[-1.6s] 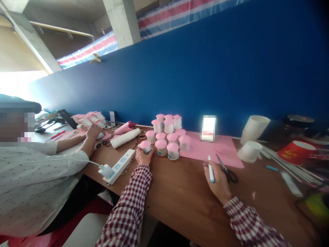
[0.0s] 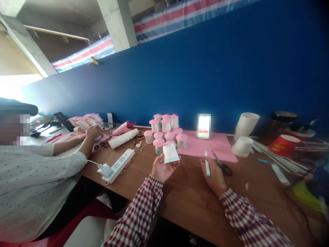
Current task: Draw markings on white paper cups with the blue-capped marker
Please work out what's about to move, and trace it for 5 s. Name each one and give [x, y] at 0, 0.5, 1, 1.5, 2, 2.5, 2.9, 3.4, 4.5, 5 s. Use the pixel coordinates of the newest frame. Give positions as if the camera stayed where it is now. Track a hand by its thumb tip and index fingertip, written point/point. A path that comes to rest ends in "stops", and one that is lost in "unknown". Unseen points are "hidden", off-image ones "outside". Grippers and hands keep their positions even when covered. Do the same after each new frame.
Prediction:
white marker with blue end: [207, 165] [207, 165] [206, 166] [205, 165] [206, 166] [206, 165] [214, 164] [212, 164] [218, 162] [217, 162]
paper cup with pink roof: [170, 152] [144, 149] [150, 148] [150, 148] [150, 148] [150, 148] [150, 148] [150, 148] [150, 148] [148, 143]
paper cup with pink roof: [149, 137] [149, 137] [149, 137] [149, 137] [148, 134] [167, 140] [191, 146] [195, 150] [201, 153] [200, 155]
left hand: [163, 153]/[172, 149] [149, 151]/[142, 149] [143, 146]/[140, 142] [151, 140]/[146, 133] [150, 139]/[146, 131] unknown
right hand: [202, 162]/[201, 158] [202, 163]/[201, 158] [200, 163]/[200, 158] [201, 162]/[200, 158] [201, 163]/[201, 158] [201, 162]/[201, 158] [207, 161]/[209, 154] [204, 162]/[205, 155] [210, 158]/[213, 152] [210, 159]/[212, 153]

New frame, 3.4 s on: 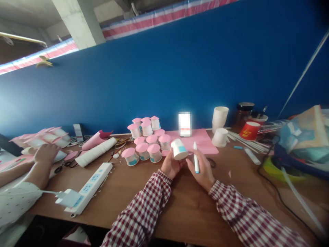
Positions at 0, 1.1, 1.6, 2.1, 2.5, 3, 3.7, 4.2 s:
white marker with blue end: [196, 160] [202, 157] [201, 157] [201, 157] [204, 156] [204, 156] [203, 156] [201, 157]
paper cup with pink roof: [130, 156] [130, 157] [127, 151] [130, 146] stops
paper cup with pink roof: [179, 149] [185, 151] [185, 153] [185, 153] [187, 149] [188, 148] [190, 151] [181, 150]
left hand: [173, 148]/[183, 148] [137, 164]/[123, 158] [133, 153]/[122, 151] unknown
right hand: [189, 160]/[189, 151] [195, 154]/[196, 148] [194, 155]/[195, 149] [194, 155]/[195, 149] [197, 152]/[198, 148] [196, 152]/[198, 149] [195, 156]/[198, 149] [191, 156]/[194, 150]

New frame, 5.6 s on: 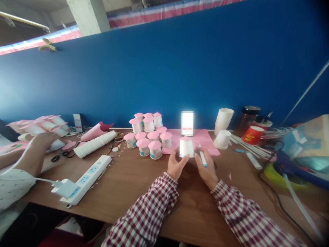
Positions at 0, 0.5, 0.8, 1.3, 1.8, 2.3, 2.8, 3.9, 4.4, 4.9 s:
left hand: [188, 155]/[181, 146] [191, 158]/[179, 145] [187, 154]/[182, 147] [187, 155]/[185, 149] [178, 148]/[184, 147] [178, 148]/[186, 148] stops
right hand: [196, 153]/[196, 149] [196, 153]/[196, 149] [194, 155]/[195, 150] [192, 157]/[195, 150] [194, 156]/[194, 151] [197, 159]/[193, 157] stops

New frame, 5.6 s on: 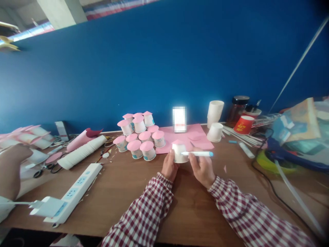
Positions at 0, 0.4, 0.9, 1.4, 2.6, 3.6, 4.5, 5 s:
right hand: [190, 154]/[188, 155] [191, 153]/[189, 154] [196, 149]/[193, 149] stops

